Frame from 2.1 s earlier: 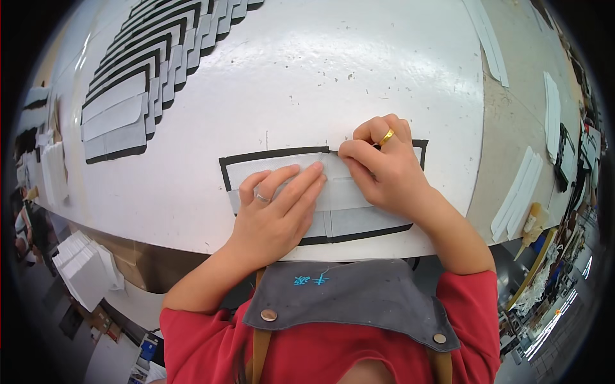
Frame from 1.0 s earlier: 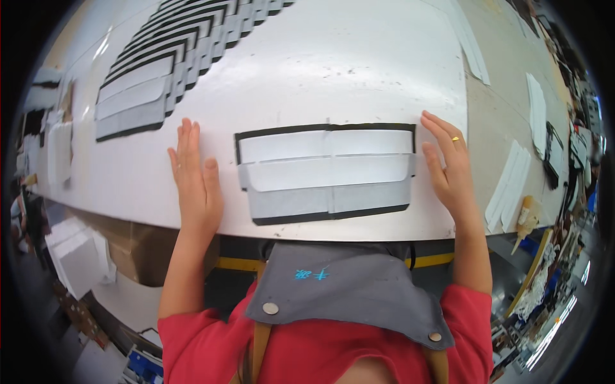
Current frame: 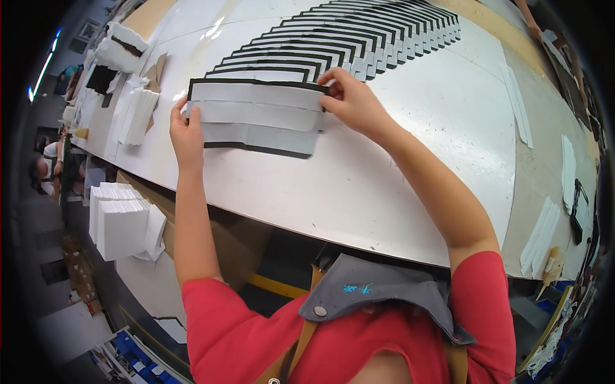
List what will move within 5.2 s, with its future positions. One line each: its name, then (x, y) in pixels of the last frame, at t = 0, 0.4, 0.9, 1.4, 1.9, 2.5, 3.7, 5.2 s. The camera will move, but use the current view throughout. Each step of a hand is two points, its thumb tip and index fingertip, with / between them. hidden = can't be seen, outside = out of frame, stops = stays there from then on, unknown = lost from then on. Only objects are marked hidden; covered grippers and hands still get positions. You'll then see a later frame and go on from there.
gray panel with black border and white strip: (255, 116) (240, 108) (238, 109) (240, 110) (239, 103) stops
stack of gray black-bordered panels: hidden hidden hidden hidden hidden hidden (581, 215) (513, 221)
left hand: (198, 107)/(192, 98) (193, 101)/(181, 91) (192, 100)/(181, 91) (193, 100)/(193, 96) (260, 96)/(257, 90) (273, 78)/(277, 72) (393, 229)/(395, 211) (425, 168)/(453, 183)
right hand: (324, 101)/(325, 88) (299, 89)/(306, 72) (300, 100)/(291, 90) (299, 101)/(292, 90) (319, 100)/(316, 89) (526, 204)/(522, 199) (569, 201)/(572, 202) (519, 263)/(525, 239)

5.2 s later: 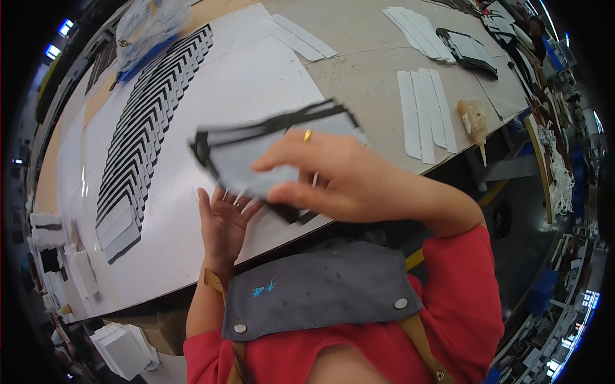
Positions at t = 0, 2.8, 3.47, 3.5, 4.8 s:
stack of gray black-bordered panels: (279, 158) (255, 198) stops
gray panel with black border: (281, 165) (269, 213) stops
white slit lining strip: (415, 115) (275, 205) stops
left hand: (199, 190)/(236, 174) (225, 240)/(220, 221) (227, 239)/(222, 220) (225, 240)/(221, 220) (267, 221)/(270, 202)
right hand: (280, 200)/(266, 173) (324, 192)/(313, 179) (327, 190)/(316, 176) (326, 190)/(315, 176) (271, 179)/(268, 175)

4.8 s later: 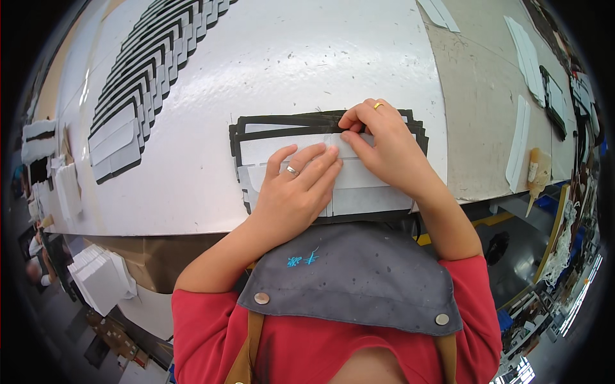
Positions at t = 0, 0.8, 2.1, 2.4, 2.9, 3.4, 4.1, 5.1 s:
gray panel with black border: (331, 175) (330, 173) (339, 170) (341, 170) (341, 171) (341, 171) (184, 171) (117, 155)
white slit lining strip: (332, 160) (333, 160) (342, 156) (343, 156) (344, 156) (343, 158) (179, 160) (115, 143)
left hand: (323, 182)/(336, 163) (324, 186)/(337, 165) (290, 185)/(319, 164) (295, 184)/(321, 162) (312, 187)/(318, 161) (278, 166)/(277, 138) (134, 173)/(119, 159) (95, 155)/(85, 152)
right hand: (349, 136)/(348, 129) (351, 133)/(349, 125) (406, 173)/(399, 142) (410, 171)/(402, 144) (363, 130)/(361, 124) (365, 133)/(365, 130) (258, 120)/(258, 105) (140, 112)/(138, 90)

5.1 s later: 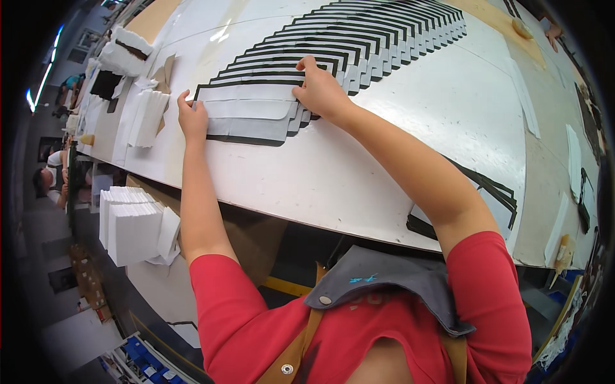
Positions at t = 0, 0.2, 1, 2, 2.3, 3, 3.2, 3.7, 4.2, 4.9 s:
white slit lining strip: (557, 228) (557, 228) (556, 224) (553, 189) (528, 197) (464, 206) (463, 206) (464, 207) (463, 206) (472, 203)
left hand: (198, 102)/(188, 92) (199, 102)/(188, 92) (259, 66)/(257, 53) (479, 173)/(477, 166) (458, 177)/(458, 170) (414, 193)/(423, 180) (414, 192)/(425, 178) (417, 193)/(428, 179) (417, 190)/(427, 176) (439, 199)/(452, 188)
right hand: (297, 90)/(301, 70) (295, 89)/(301, 67) (557, 204)/(557, 205) (555, 195)/(550, 186) (540, 209)/(542, 197) (491, 241)/(496, 226) (491, 240)/(496, 225) (491, 242)/(496, 225) (490, 242)/(496, 225) (499, 225)/(503, 215)

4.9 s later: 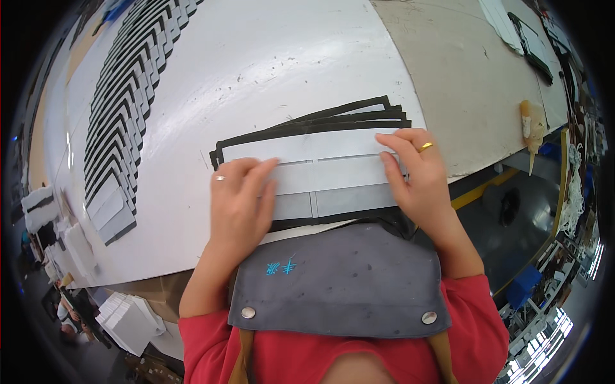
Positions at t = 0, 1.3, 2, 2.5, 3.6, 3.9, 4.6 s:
gray panel with black border: (313, 176) (315, 177) (313, 175) (308, 174) (114, 219) (116, 212) (126, 201)
white slit lining strip: (314, 160) (318, 166) (318, 159) (308, 157) (107, 213) (110, 206) (119, 193)
left hand: (268, 183)/(273, 162) (303, 189)/(318, 166) (238, 166)/(227, 138) (223, 158)/(212, 128) (84, 221)/(77, 222) (89, 212)/(81, 210) (92, 213)/(84, 211)
right hand: (387, 156)/(383, 141) (330, 141)/(331, 134) (335, 130)/(332, 128) (321, 168)/(301, 145) (118, 185)/(115, 164) (124, 178)/(115, 156) (126, 120)/(132, 98)

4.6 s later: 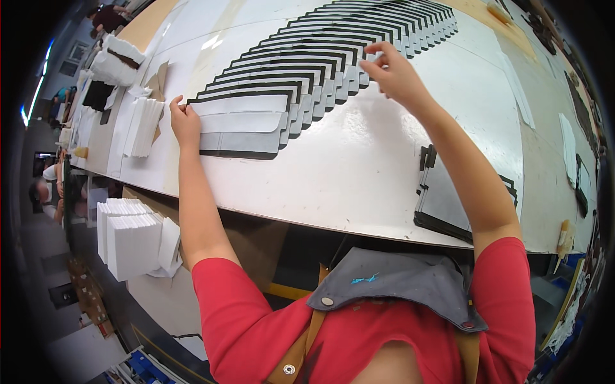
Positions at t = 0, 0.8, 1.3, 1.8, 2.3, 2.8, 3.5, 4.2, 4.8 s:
white slit lining strip: (517, 88) (517, 88) (519, 91) (528, 106) (532, 191) (534, 192) (535, 198) stops
white slit lining strip: hidden hidden hidden hidden hidden hidden (564, 147) (563, 196) (543, 199)
left hand: (188, 107)/(180, 97) (322, 53)/(320, 34) (487, 125)/(494, 115) (519, 113)/(509, 100) (521, 184)/(521, 178) (520, 183)/(520, 177) (558, 165)/(558, 160) (564, 206)/(556, 203) (543, 207)/(538, 203)
right hand: (361, 65)/(366, 55) (513, 112)/(515, 112) (514, 113)/(515, 111) (518, 118)/(519, 112) (558, 154)/(556, 156) (559, 157)/(558, 155) (563, 161)/(560, 162) (564, 207)/(564, 208) (545, 213)/(542, 211)

